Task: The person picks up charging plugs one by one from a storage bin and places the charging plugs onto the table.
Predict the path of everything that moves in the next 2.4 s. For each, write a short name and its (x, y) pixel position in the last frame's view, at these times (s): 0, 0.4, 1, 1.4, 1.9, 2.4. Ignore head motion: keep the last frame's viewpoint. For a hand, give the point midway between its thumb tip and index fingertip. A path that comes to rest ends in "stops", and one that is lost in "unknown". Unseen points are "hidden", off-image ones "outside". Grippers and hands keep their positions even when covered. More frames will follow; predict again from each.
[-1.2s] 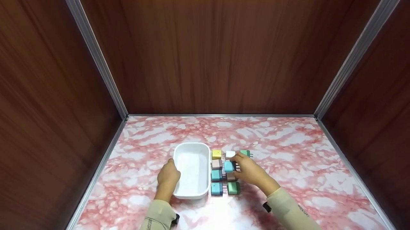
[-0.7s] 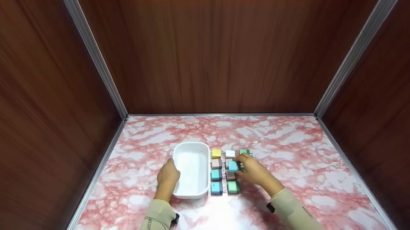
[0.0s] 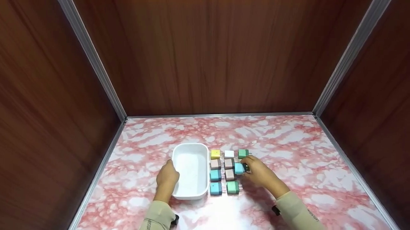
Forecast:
turquoise charging plug: (240, 168) (244, 169) (245, 173) stops
right hand: (245, 166) (248, 166) (250, 170) stops

